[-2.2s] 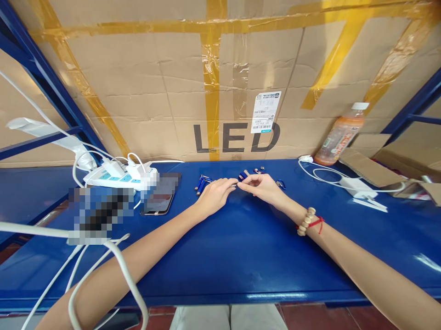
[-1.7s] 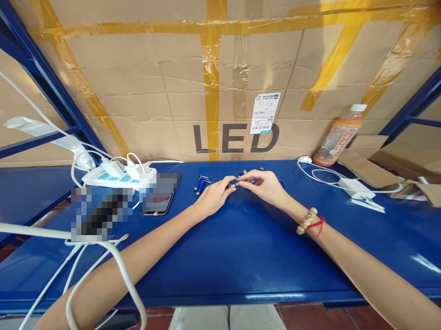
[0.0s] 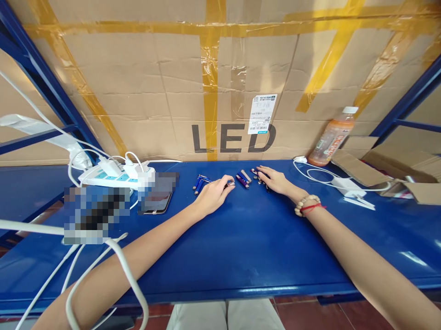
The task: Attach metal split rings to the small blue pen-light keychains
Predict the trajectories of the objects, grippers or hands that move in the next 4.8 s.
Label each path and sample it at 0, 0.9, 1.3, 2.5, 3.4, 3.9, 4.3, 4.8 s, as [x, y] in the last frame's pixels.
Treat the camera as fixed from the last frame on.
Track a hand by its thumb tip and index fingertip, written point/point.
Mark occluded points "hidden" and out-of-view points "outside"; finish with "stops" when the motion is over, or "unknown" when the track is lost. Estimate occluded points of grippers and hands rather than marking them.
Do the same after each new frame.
small metal ring fitting: hidden hidden [262, 173] [234, 180] [235, 189] stops
left hand: [233, 186]/[234, 183] [233, 186]/[234, 183] [232, 186]/[234, 183] [229, 183]/[233, 180] [232, 189]/[232, 191] [231, 189]/[231, 193] [232, 188]/[233, 191] [232, 187]/[237, 186]
right hand: [258, 172]/[254, 168] [261, 174]/[262, 176] [263, 172]/[265, 174] [235, 181]/[234, 180] [235, 190]/[237, 192] [233, 190]/[238, 193] stops

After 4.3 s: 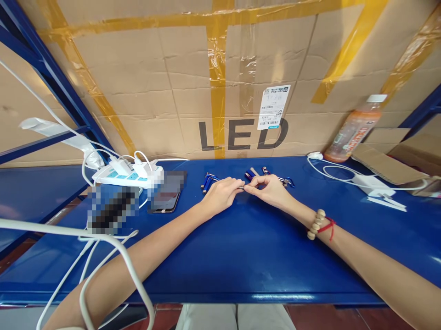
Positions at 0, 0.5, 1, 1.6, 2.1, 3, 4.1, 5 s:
small metal ring fitting: hidden hidden hidden hidden hidden [274, 169] [247, 177] [245, 181]
left hand: [242, 187]/[242, 190] [241, 186]/[247, 184] [241, 185]/[246, 185] [241, 188]/[247, 187] [242, 185]/[244, 183] [242, 185]/[243, 183] [241, 184]/[245, 183] [241, 183]/[247, 182]
right hand: [244, 187]/[249, 193] [242, 186]/[249, 194] [245, 185]/[246, 186] [244, 185]/[250, 191] [240, 185]/[247, 190] [278, 171]/[273, 169] [249, 178]/[248, 175] [246, 184]/[246, 184]

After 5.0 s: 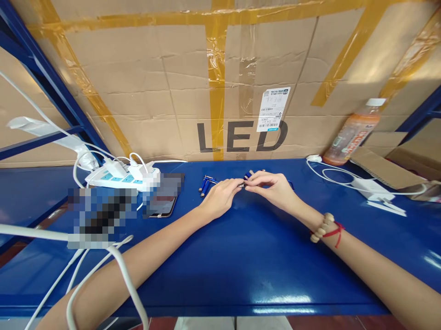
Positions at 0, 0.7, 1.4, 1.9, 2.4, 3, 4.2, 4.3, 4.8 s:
small metal ring fitting: [245, 185] [246, 194] [244, 189] [244, 186] [246, 190] [244, 193] [242, 189] [243, 186] hidden
left hand: [240, 187]/[246, 185] [241, 194]/[240, 197] [243, 191]/[247, 187] [240, 187]/[244, 186] [240, 191]/[246, 193] [241, 194]/[247, 194] [241, 190]/[244, 188] stops
right hand: [246, 188]/[245, 188] [243, 195]/[250, 197] [244, 187]/[249, 193] [246, 187]/[244, 185] [246, 191]/[248, 195] [242, 194]/[252, 198] [242, 189]/[247, 191] [245, 184]/[247, 187] [274, 173]/[278, 178]

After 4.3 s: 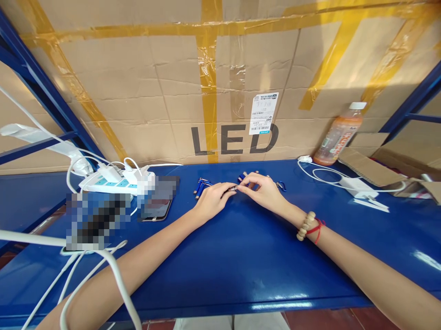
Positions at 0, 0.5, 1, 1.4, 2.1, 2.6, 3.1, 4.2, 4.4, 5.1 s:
small metal ring fitting: hidden hidden hidden [271, 187] [240, 180] [238, 187] [242, 196] [239, 192] stops
left hand: [234, 191]/[238, 187] [234, 190]/[238, 186] [235, 190]/[237, 186] [232, 187]/[236, 186] [231, 187]/[235, 185] [234, 188]/[238, 187] [238, 196]/[240, 194] [234, 193]/[238, 193] [235, 195]/[237, 196] [236, 193]/[232, 196]
right hand: [238, 185]/[241, 188] [267, 174]/[271, 179] [269, 178]/[269, 179] [277, 188]/[273, 188] [242, 181]/[243, 180] [240, 187]/[240, 187] [241, 198]/[244, 192] [243, 192]/[243, 197] [241, 194]/[245, 198] [236, 192]/[245, 198]

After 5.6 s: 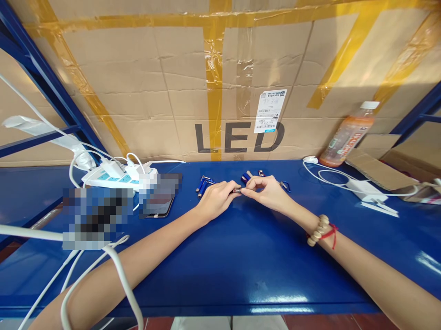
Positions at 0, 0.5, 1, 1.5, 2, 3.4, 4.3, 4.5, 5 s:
right hand: [240, 189]/[248, 196] [240, 188]/[247, 194] [243, 190]/[244, 191] [241, 191]/[245, 193] [240, 189]/[246, 195] [241, 196]/[250, 188] [241, 194]/[246, 197] stops

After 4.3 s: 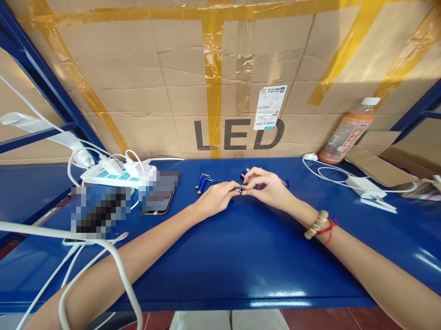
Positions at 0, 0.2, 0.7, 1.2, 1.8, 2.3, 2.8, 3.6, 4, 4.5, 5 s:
small blue pen-light: [238, 190] [235, 189] [234, 187] [235, 185] [235, 184] [235, 183] [235, 184] [237, 183] [236, 181] [238, 185] [236, 186]
small metal ring fitting: [241, 191] [239, 190] [239, 187] [240, 184] [244, 175] hidden hidden hidden hidden hidden hidden
small metal ring fitting: hidden hidden hidden hidden hidden hidden [260, 176] [246, 177] [241, 179] [243, 185] [241, 187]
left hand: [238, 190]/[242, 191] [238, 191]/[241, 191] [237, 189]/[238, 189] [239, 188]/[239, 187] [237, 185]/[239, 183] [238, 186]/[240, 183] [238, 186]/[240, 184] [238, 185]/[241, 186] [236, 183]/[240, 182] [239, 187]/[243, 187] [237, 189]/[241, 187]
right hand: [240, 191]/[245, 194] [239, 189]/[246, 194] [238, 188]/[243, 192] [240, 184]/[244, 189] [248, 173]/[250, 178] [269, 172]/[274, 178] [262, 176]/[261, 173] [245, 180]/[245, 176] [243, 181]/[240, 178] [243, 188]/[244, 183] [239, 190]/[246, 192]

